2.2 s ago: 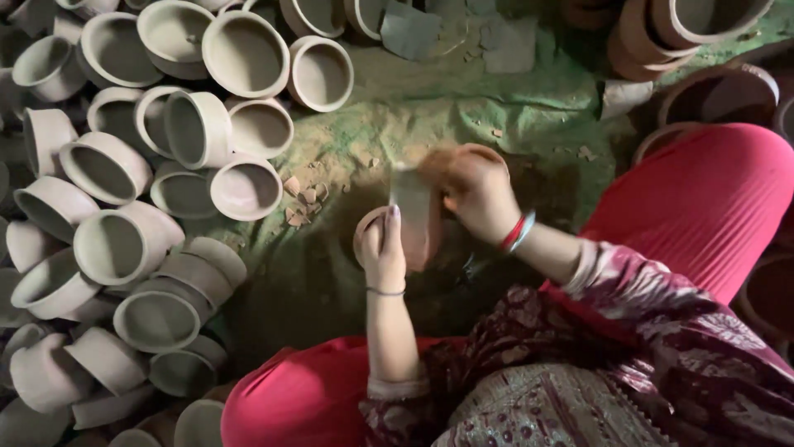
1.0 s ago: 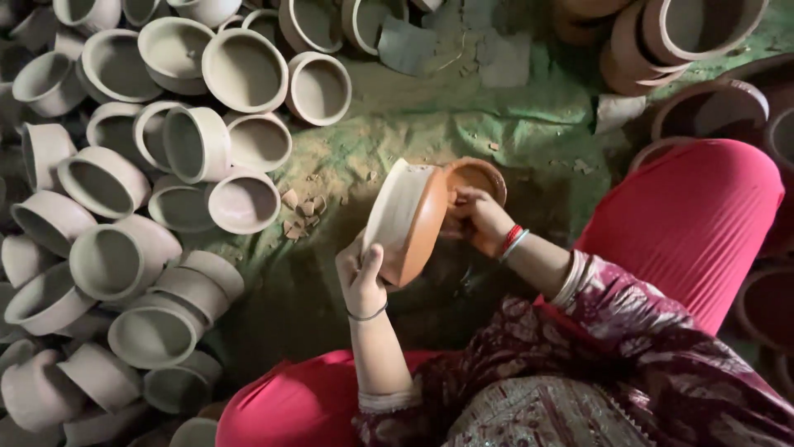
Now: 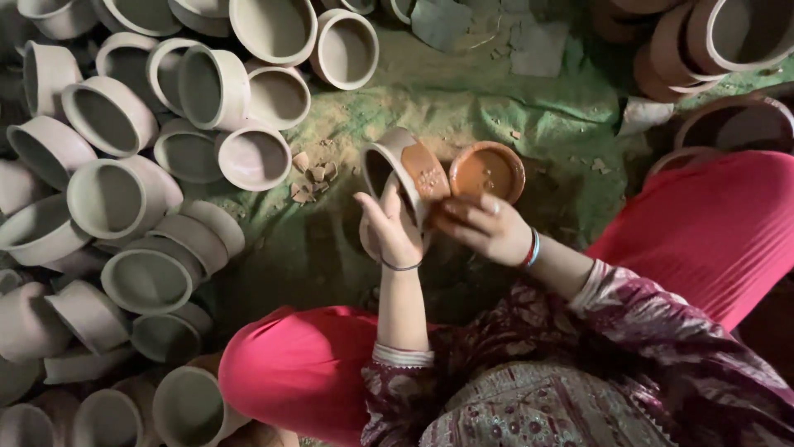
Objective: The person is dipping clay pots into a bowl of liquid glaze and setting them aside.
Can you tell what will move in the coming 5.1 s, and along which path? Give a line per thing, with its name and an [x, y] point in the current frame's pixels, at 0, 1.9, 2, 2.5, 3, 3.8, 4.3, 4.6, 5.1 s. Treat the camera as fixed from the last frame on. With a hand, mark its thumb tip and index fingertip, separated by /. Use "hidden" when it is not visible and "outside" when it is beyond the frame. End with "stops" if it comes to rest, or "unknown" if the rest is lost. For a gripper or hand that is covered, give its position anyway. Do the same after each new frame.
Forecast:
shallow clay pot with orange glaze: [406, 176] [390, 172] [399, 192] [391, 194] [381, 217] [397, 228] [386, 232] stops
glaze-soaked rag: [444, 217] [439, 191] [454, 217] [445, 226] [422, 228] [444, 195] [384, 161] [373, 194] [365, 217]
left hand: [358, 195]/[401, 163] [395, 205]/[387, 175] [351, 215]/[364, 173] [332, 229]/[360, 175] [331, 232]/[354, 203] [403, 209]/[403, 197] [449, 269]/[439, 243] [470, 277]/[468, 260] [485, 286]/[485, 276]
right hand: [457, 229]/[438, 216] [450, 209]/[428, 190] [461, 230]/[446, 215] [450, 238]/[435, 222] [425, 239]/[415, 218] [436, 196]/[434, 187] [381, 172]/[377, 159] [373, 211]/[364, 197] [370, 228]/[361, 218]

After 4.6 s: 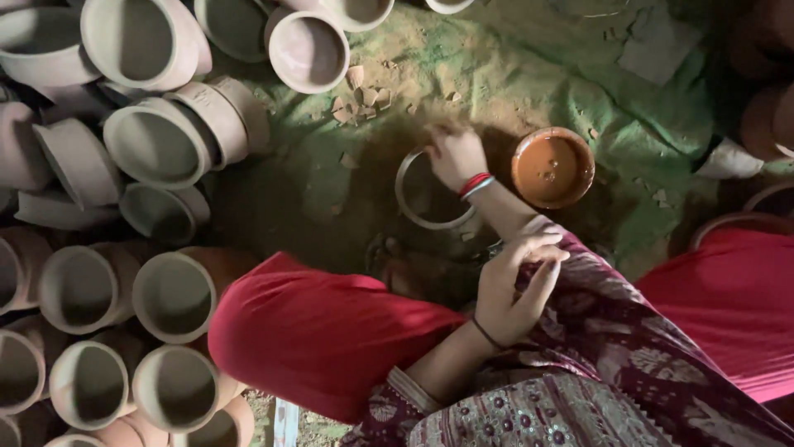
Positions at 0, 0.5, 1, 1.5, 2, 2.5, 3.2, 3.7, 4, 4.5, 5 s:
shallow clay pot with orange glaze: [437, 189] [437, 189] [437, 189] [437, 189] [437, 189] [437, 189] [437, 189] [496, 192] [695, 189] outside [773, 396]
glaze-soaked rag: [435, 134] [419, 155] [478, 173] [422, 121] [470, 164] [400, 141] hidden hidden hidden hidden hidden
left hand: [552, 259]/[556, 240] [562, 273]/[565, 262] [562, 284]/[573, 262] [571, 286]/[577, 272] [576, 290]/[582, 274] [561, 282]/[565, 271] [580, 295]/[588, 278] [601, 329]/[618, 311] [594, 307]/[617, 298] [580, 280]/[596, 273] [550, 221]/[542, 200]
right hand: [428, 152]/[424, 133] [421, 169]/[414, 155] [478, 194]/[468, 184] [436, 145]/[414, 142] [477, 179]/[459, 148] [396, 157]/[414, 128] [484, 189]/[453, 166] [541, 196]/[520, 195] [735, 204]/[738, 193] outside outside

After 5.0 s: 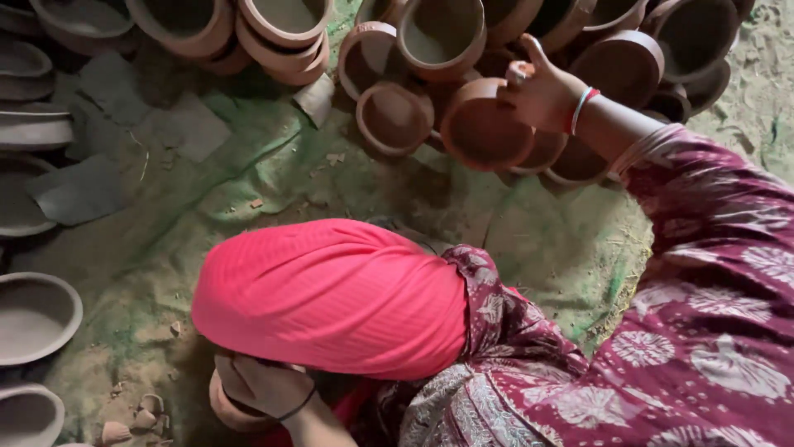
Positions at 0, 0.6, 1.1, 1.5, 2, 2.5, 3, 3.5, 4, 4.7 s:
shallow clay pot with orange glaze: [488, 124] [501, 154] [484, 157] hidden hidden hidden hidden hidden hidden hidden
glaze-soaked rag: hidden hidden hidden hidden [247, 227] [257, 239] [271, 212] [260, 222] [243, 227] [242, 222]
left hand: [262, 332]/[242, 329] [246, 347]/[245, 341] [276, 347]/[268, 336] [275, 372]/[271, 363] [253, 416]/[241, 408] outside outside outside outside outside
right hand: [521, 106]/[513, 101] [531, 142]/[520, 135] [478, 126]/[473, 114] [272, 88]/[242, 71] [261, 232]/[247, 230] [278, 225]/[276, 224] [275, 219]/[263, 217] [270, 224]/[255, 219] [255, 227]/[232, 228] [260, 232]/[237, 221]

